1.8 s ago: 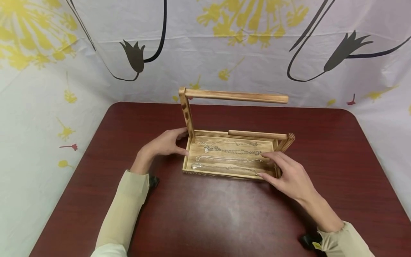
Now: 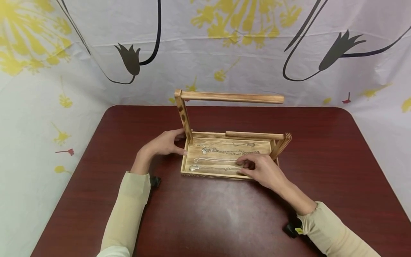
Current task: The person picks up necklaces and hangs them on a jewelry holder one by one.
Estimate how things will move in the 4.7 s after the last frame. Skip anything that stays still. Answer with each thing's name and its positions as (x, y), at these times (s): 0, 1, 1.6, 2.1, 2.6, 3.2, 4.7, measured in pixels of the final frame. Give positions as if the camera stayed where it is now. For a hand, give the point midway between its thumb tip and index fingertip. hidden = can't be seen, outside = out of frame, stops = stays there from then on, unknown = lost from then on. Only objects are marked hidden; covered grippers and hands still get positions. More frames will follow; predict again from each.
right hand: (241, 167) (234, 168) (233, 168) (232, 168) (233, 169) (233, 167) (236, 161)

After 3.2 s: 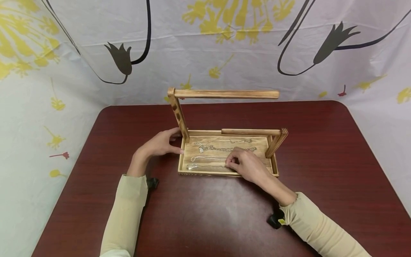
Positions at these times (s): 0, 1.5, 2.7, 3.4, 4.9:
thin silver chain necklace with small pendant: (219, 167) (221, 163) (223, 158) (230, 154) (260, 144)
right hand: (230, 165) (233, 159) (237, 154) (242, 148) (276, 133)

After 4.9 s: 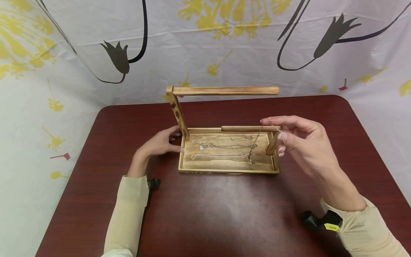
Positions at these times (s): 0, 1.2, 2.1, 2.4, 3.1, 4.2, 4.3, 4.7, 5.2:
thin silver chain necklace with small pendant: (260, 141) (289, 138) (298, 123) (295, 118) (284, 112) (266, 111) (264, 111) (258, 111) (246, 111)
right hand: (277, 129) (314, 117) (321, 99) (318, 93) (305, 84) (281, 82) (279, 83) (270, 84) (255, 84)

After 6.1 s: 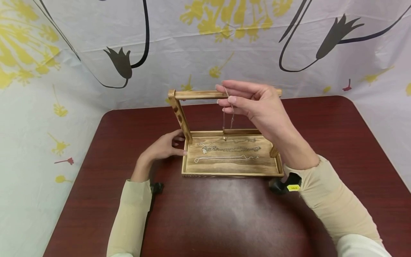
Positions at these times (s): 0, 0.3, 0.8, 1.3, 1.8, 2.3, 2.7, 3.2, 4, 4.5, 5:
thin silver chain necklace with small pendant: (227, 116) (221, 116) (212, 118) (202, 119) (196, 118) stops
right hand: (229, 90) (221, 91) (208, 94) (202, 90) (200, 94) (204, 99) unknown

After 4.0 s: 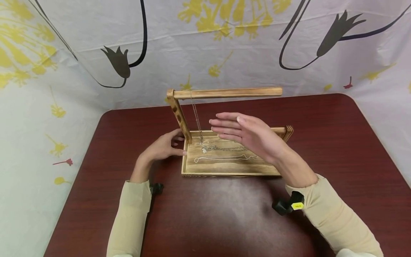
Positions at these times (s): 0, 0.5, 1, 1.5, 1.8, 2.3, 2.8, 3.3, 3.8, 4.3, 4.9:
right hand: (229, 116) (230, 129) (233, 138) (239, 145) (242, 148) (246, 150) (246, 151) (247, 152) (244, 153) stops

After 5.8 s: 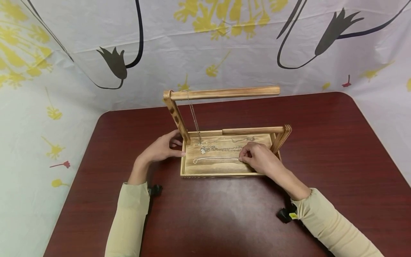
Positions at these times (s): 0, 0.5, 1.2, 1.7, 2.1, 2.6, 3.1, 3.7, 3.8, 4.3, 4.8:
smooth bright silver chain necklace: (224, 158) (224, 159) (224, 159) (224, 160) (228, 160) (231, 160) (239, 160) (248, 159) (249, 158) (257, 154) (265, 150)
right hand: (244, 158) (243, 158) (240, 155) (239, 154) (239, 154) (240, 154) (244, 153) (253, 149) (254, 148) (266, 142) (277, 142)

